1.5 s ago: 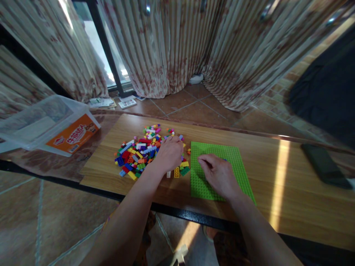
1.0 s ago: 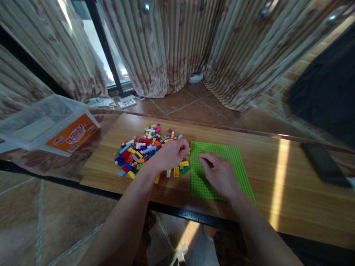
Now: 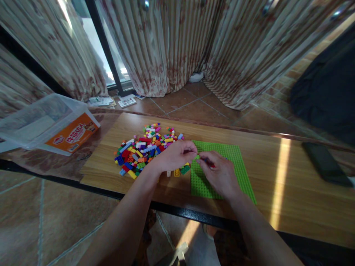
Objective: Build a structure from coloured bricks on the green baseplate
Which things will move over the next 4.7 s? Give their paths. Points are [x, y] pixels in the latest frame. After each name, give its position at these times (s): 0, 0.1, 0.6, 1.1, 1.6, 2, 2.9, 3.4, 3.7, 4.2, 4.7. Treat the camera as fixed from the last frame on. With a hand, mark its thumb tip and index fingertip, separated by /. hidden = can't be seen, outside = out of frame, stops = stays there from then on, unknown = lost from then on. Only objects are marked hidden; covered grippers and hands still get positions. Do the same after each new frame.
small lime green brick: [196, 157] [197, 157] [197, 157] [198, 158] hidden hidden hidden hidden [196, 158] [212, 161] [213, 172]
left hand: [196, 156]/[195, 158] [196, 156]/[195, 159] [198, 155]/[196, 159] [199, 157]/[196, 161] [198, 156]/[195, 161] [199, 156]/[194, 161] [197, 159]/[198, 162] [198, 159]/[197, 163] [197, 154]/[193, 159] [192, 144]/[183, 155] [191, 147]/[188, 157]
right hand: [199, 160]/[196, 160] [199, 160]/[196, 159] [198, 159]/[196, 158] [199, 159]/[196, 159] [198, 159]/[196, 156] [198, 159]/[195, 157] [198, 159]/[197, 159] [198, 160]/[194, 158] [198, 160]/[195, 160] [214, 159]/[212, 159] [215, 172]/[212, 173]

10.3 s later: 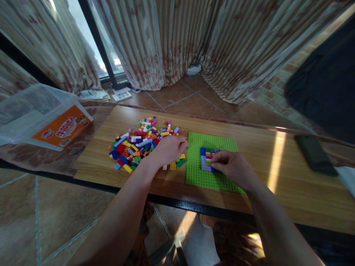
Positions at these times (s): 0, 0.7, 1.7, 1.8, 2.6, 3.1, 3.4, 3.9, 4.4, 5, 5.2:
green baseplate with brick structure: [214, 161] [214, 161] [214, 161] [214, 161] [224, 161] [219, 163] [218, 164] [213, 162] stops
dark green brick: [181, 163] [181, 163] [181, 163] [181, 163] [181, 163] [181, 163] [181, 163] [181, 163] [180, 165] [205, 147] [217, 143]
left hand: [186, 144]/[182, 152] [186, 144]/[182, 151] [186, 144]/[182, 151] [186, 144]/[182, 151] [185, 145]/[181, 151] [185, 144]/[181, 151] [185, 144]/[181, 151] [182, 137]/[178, 145] stops
right hand: [211, 164]/[212, 165] [211, 161]/[213, 162] [211, 161]/[212, 162] [214, 158]/[213, 159] [215, 165]/[215, 149] [214, 157]/[224, 150] [214, 157]/[219, 150] [210, 152]/[209, 148] [184, 168]/[179, 164] [207, 151]/[204, 148] [219, 146]/[216, 142]

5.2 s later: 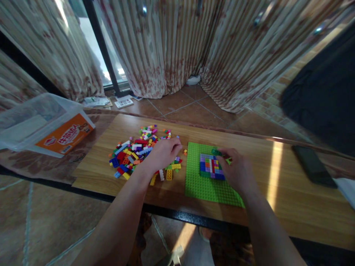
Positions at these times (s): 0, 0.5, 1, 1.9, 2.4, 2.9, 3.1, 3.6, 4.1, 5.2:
dark green brick: [216, 152] [212, 155] [209, 156] [205, 155] stops
yellow brick: [176, 166] hidden hidden hidden hidden hidden hidden hidden hidden [185, 159]
left hand: [180, 146]/[179, 152] [191, 155]/[195, 150] [191, 157]/[194, 153] [191, 159]/[195, 154] [198, 162]/[203, 154] [197, 163]/[203, 155] [197, 164]/[203, 155] [197, 163]/[203, 156] [193, 156]/[201, 147] [182, 144]/[186, 140]
right hand: [218, 156]/[215, 152] [212, 158]/[211, 154] [208, 160]/[209, 156] [209, 158]/[203, 154] [209, 158]/[203, 154] [208, 154]/[202, 155] [207, 154]/[202, 155] [207, 154]/[204, 154] [208, 154]/[205, 154] [189, 163]/[188, 161]

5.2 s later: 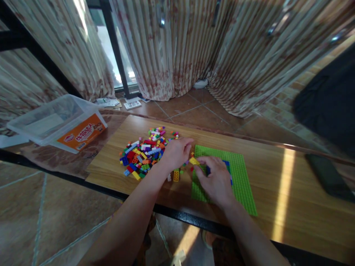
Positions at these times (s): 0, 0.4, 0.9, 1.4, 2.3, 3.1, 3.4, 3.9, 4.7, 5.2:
yellow brick: [194, 161] [213, 162] [211, 162] stops
left hand: [190, 146]/[194, 143] [205, 160]/[210, 156] [206, 163]/[212, 157] [206, 163]/[213, 157] [206, 163]/[212, 158] [203, 160]/[210, 154] [203, 160]/[210, 157] [204, 161]/[210, 157] [185, 142]/[190, 135] [182, 139]/[186, 133]
right hand: [197, 166]/[196, 163] [212, 165]/[215, 168] [210, 168]/[212, 172] [211, 167]/[212, 164] [211, 166]/[211, 166] [210, 167]/[211, 166] [209, 167]/[211, 166] [209, 167]/[211, 166] [197, 174]/[193, 173] [181, 175]/[178, 172]

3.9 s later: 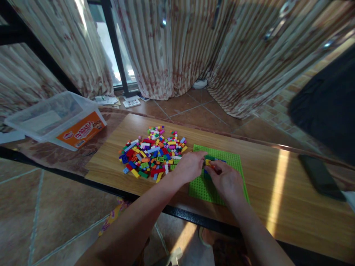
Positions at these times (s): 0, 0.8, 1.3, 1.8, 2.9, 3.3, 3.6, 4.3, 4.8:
long white brick: [166, 169] [166, 169] [166, 169] [166, 169] [226, 153] [223, 160] stops
left hand: [202, 160]/[208, 156] [185, 141]/[189, 134] [182, 138]/[185, 132] [182, 138]/[186, 132] [185, 141]/[188, 137] [185, 142]/[189, 138] [185, 142]/[189, 138] [185, 143]/[189, 141] [185, 144]/[189, 141]
right hand: [208, 165]/[209, 165] [195, 172]/[192, 171] [180, 173]/[177, 170] [167, 179]/[169, 162] [227, 158]/[225, 153] [226, 161]/[222, 158] [225, 163]/[221, 160] [220, 164]/[218, 163] [225, 162]/[221, 162]

